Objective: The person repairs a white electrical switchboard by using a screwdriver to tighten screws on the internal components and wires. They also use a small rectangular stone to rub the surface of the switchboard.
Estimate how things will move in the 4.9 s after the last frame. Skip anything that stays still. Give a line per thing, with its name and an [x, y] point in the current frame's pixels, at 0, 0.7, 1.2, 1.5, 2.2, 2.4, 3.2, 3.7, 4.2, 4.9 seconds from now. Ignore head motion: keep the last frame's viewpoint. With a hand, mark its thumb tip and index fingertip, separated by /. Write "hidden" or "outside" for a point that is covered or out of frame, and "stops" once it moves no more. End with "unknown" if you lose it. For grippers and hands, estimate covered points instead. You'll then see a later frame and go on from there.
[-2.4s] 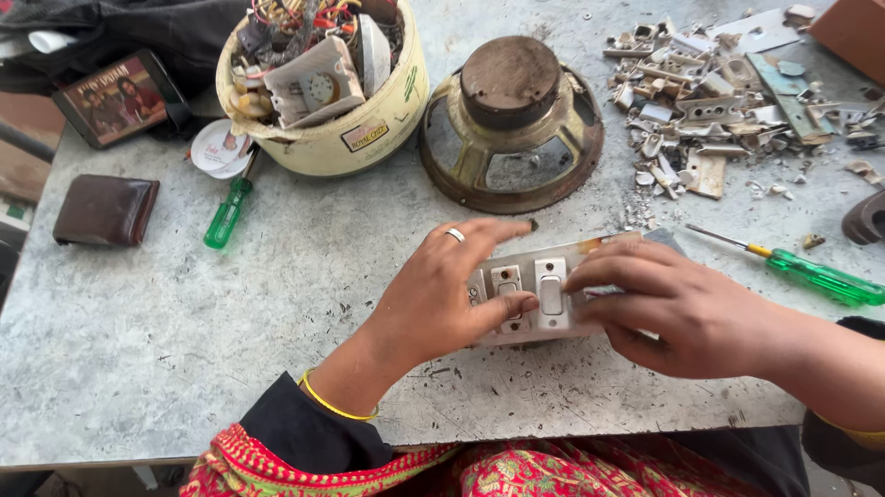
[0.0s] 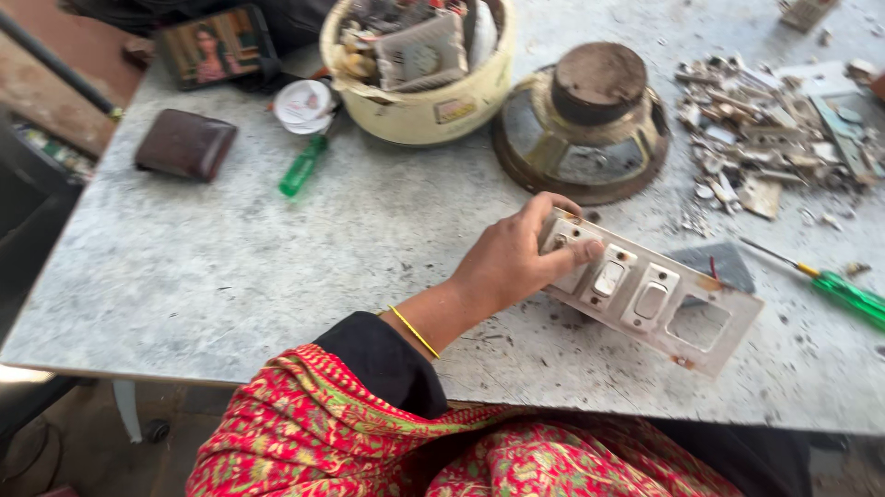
white switchboard plate: [647, 294] [632, 291] [635, 283] [632, 287] [629, 282] [635, 274] [639, 254] [638, 254] [622, 245] [626, 248]
claw hammer: hidden [789, 268] outside [793, 269] [764, 272] outside [753, 249] [724, 265] [707, 257] outside
left hand: [594, 250]/[568, 215] [598, 246]/[565, 218] [598, 242]/[568, 217] [599, 241]/[569, 216] [597, 239]/[577, 203] [597, 237]/[579, 205] [591, 224]/[563, 202] [595, 224]/[570, 203] [585, 215]/[564, 200] [585, 217]/[564, 200]

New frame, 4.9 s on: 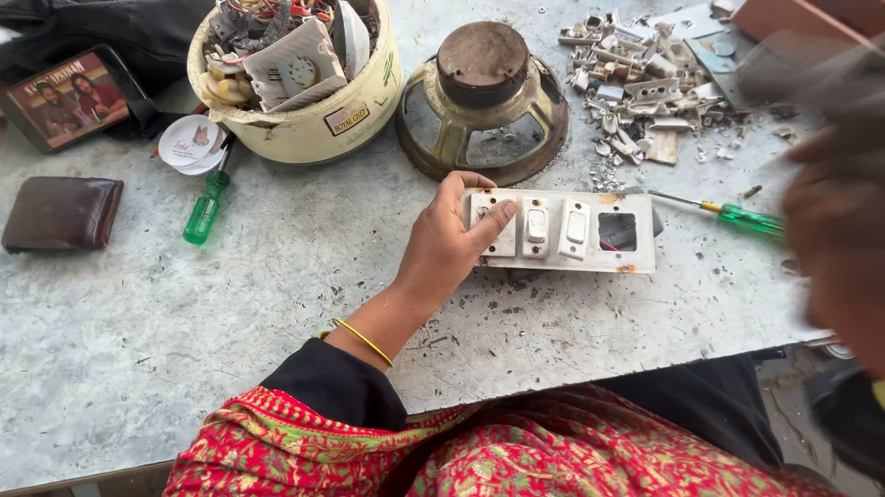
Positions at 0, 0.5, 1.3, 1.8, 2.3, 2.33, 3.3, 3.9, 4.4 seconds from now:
white switchboard plate: [559, 231] [559, 232] [561, 233] [560, 223] [536, 193] [535, 192] [524, 193] [537, 191] [509, 152]
claw hammer: [816, 83] [827, 94] [680, 184] [745, 151] [754, 150] stops
left hand: [513, 207]/[491, 193] [514, 209]/[492, 194] [517, 207]/[496, 191] [508, 215]/[480, 176] [493, 202]/[455, 166] [496, 203]/[457, 165] [504, 210]/[461, 179] [523, 234]/[485, 151] [460, 184]/[463, 165]
right hand: [651, 256]/[658, 230] [665, 246]/[678, 216] [670, 250]/[672, 209] [746, 164]/[757, 134] [555, 247]/[588, 187] [548, 241]/[581, 182] [548, 159]/[545, 151] [554, 160]/[547, 147] [567, 183]/[579, 138]

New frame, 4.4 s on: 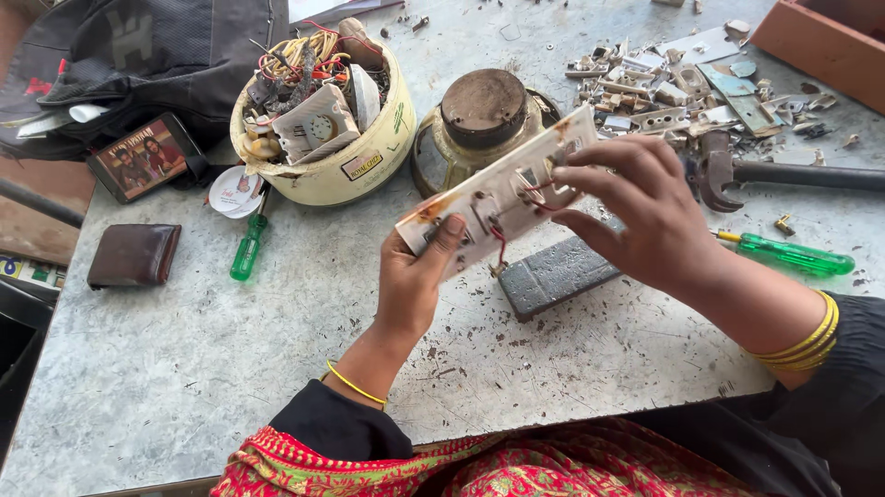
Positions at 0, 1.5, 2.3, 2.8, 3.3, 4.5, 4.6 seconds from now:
white switchboard plate: [498, 193] [533, 238] [474, 253] [434, 237] [434, 245] [441, 250] [441, 251]
green screwdriver with yellow collar: [758, 246] [758, 246] [758, 246] [745, 242] [675, 215] [527, 269] [525, 268]
left hand: [454, 225]/[459, 205] [510, 294]/[521, 229] [466, 265]/[508, 221] [420, 244]/[470, 198] [415, 220]/[464, 202] [430, 225]/[472, 189] [429, 225]/[471, 189]
right hand: [556, 220]/[561, 179] [549, 267]/[540, 241] [531, 266]/[526, 205] [726, 262]/[752, 230] [646, 211]/[643, 196] [555, 287]/[530, 270] [554, 286]/[530, 270]

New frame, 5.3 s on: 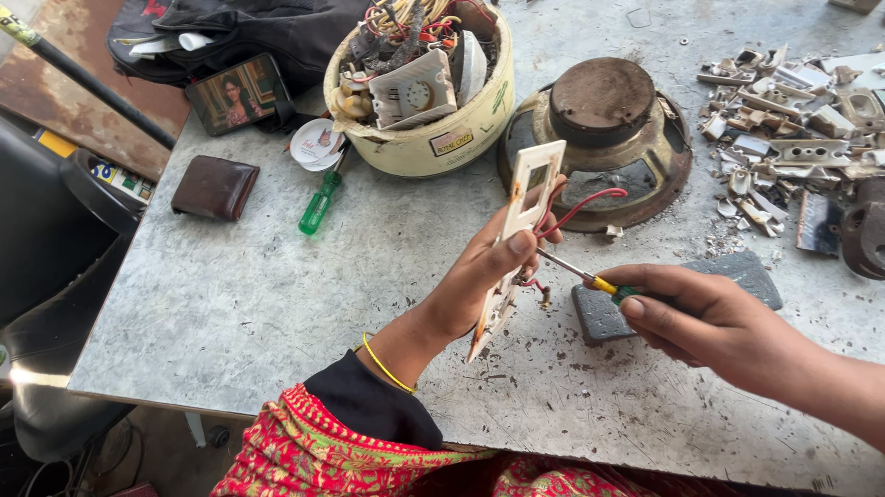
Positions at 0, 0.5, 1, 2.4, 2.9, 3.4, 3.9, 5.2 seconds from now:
white switchboard plate: [516, 248] [526, 242] [527, 245] [525, 262] [450, 217] [430, 211] [436, 214] [445, 218]
green screwdriver with yellow collar: [606, 287] [618, 281] [625, 285] [630, 264] [598, 365] [605, 252] [646, 65] [681, 70]
left hand: [523, 234]/[558, 184] [544, 250]/[561, 187] [532, 246]/[560, 185] [527, 236]/[563, 194] [413, 173]/[473, 151] [382, 163]/[444, 155] [391, 162]/[454, 144] [404, 163]/[469, 141]
right hand: [630, 308]/[609, 288] [640, 322]/[613, 267] [639, 298]/[624, 274] [642, 288]/[637, 255] [615, 378]/[584, 342] [604, 241]/[589, 226] [639, 91]/[641, 73] [656, 104]/[660, 94]

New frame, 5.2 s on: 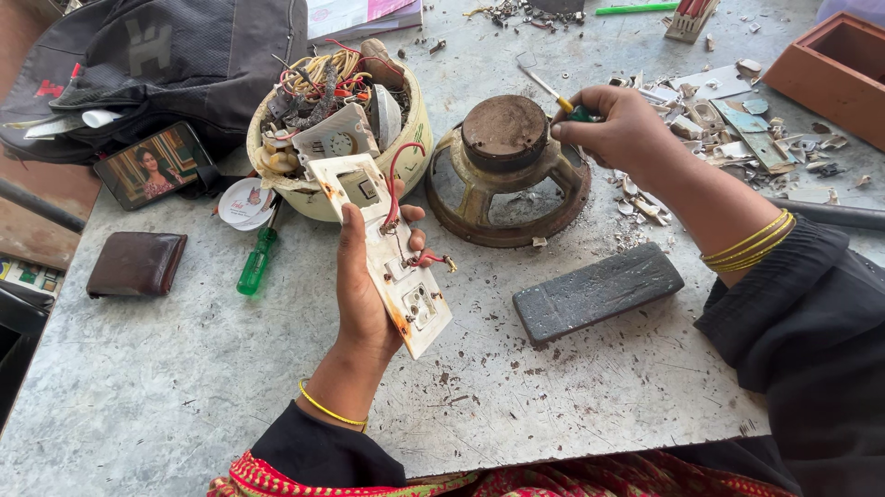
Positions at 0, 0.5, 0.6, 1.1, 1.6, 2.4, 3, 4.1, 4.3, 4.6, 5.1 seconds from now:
white switchboard plate: [387, 255] [394, 257] [395, 258] [405, 261] [405, 265] [417, 259] [425, 261] [432, 263] [436, 257] [432, 266] [429, 264]
green screwdriver with yellow collar: [566, 105] [557, 101] [568, 91] [549, 100] [510, 260] [517, 272] [511, 269] [530, 255] [532, 259] [524, 251] [520, 257]
left hand: [341, 208]/[399, 182] [350, 210]/[407, 186] [351, 210]/[408, 185] [355, 216]/[431, 183] [343, 225]/[442, 184] [375, 241]/[453, 186] [412, 253]/[449, 186] [423, 256]/[451, 191] [437, 252]/[468, 212] [421, 254]/[451, 186] [414, 247]/[449, 187]
right hand: [554, 134]/[555, 125] [547, 134]/[542, 127] [555, 127]/[550, 119] [538, 139]/[534, 122] [526, 288]/[500, 252] [538, 278]/[510, 271] [527, 306]/[501, 254] [545, 282]/[530, 244] [553, 278]/[547, 250] [541, 272]/[526, 244] [547, 286]/[530, 254]

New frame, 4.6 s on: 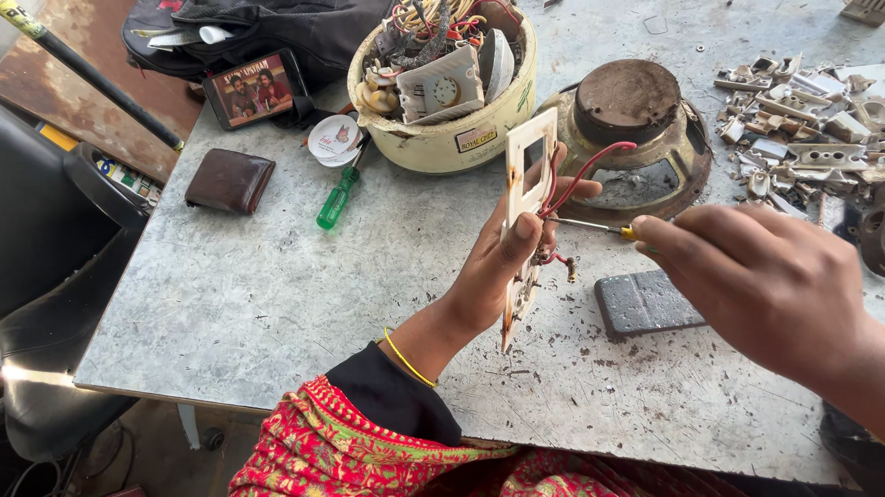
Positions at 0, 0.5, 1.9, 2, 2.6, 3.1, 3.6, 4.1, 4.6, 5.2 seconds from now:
white switchboard plate: [528, 231] [524, 229] [577, 271] [579, 271] [581, 270] [580, 270] [567, 265] [548, 255] stops
green screwdriver with yellow collar: [628, 232] [621, 238] [615, 287] [620, 281] [608, 308] [624, 309] [667, 283] [728, 86] [701, 91] [746, 56]
left hand: [527, 215]/[560, 148] [520, 207]/[557, 149] [558, 222]/[633, 218] [561, 221]/[635, 218] [558, 219]/[634, 222] [560, 218]/[635, 226] [536, 210]/[619, 205] [507, 186]/[594, 173] stops
right hand: [643, 259]/[632, 225] [646, 274]/[635, 237] [628, 293]/[615, 257] [624, 291]/[618, 253] [627, 297]/[609, 259] [620, 299]/[613, 256] [647, 251]/[646, 225] [693, 101]/[694, 103] [672, 120]/[677, 114] [704, 97]/[696, 87]

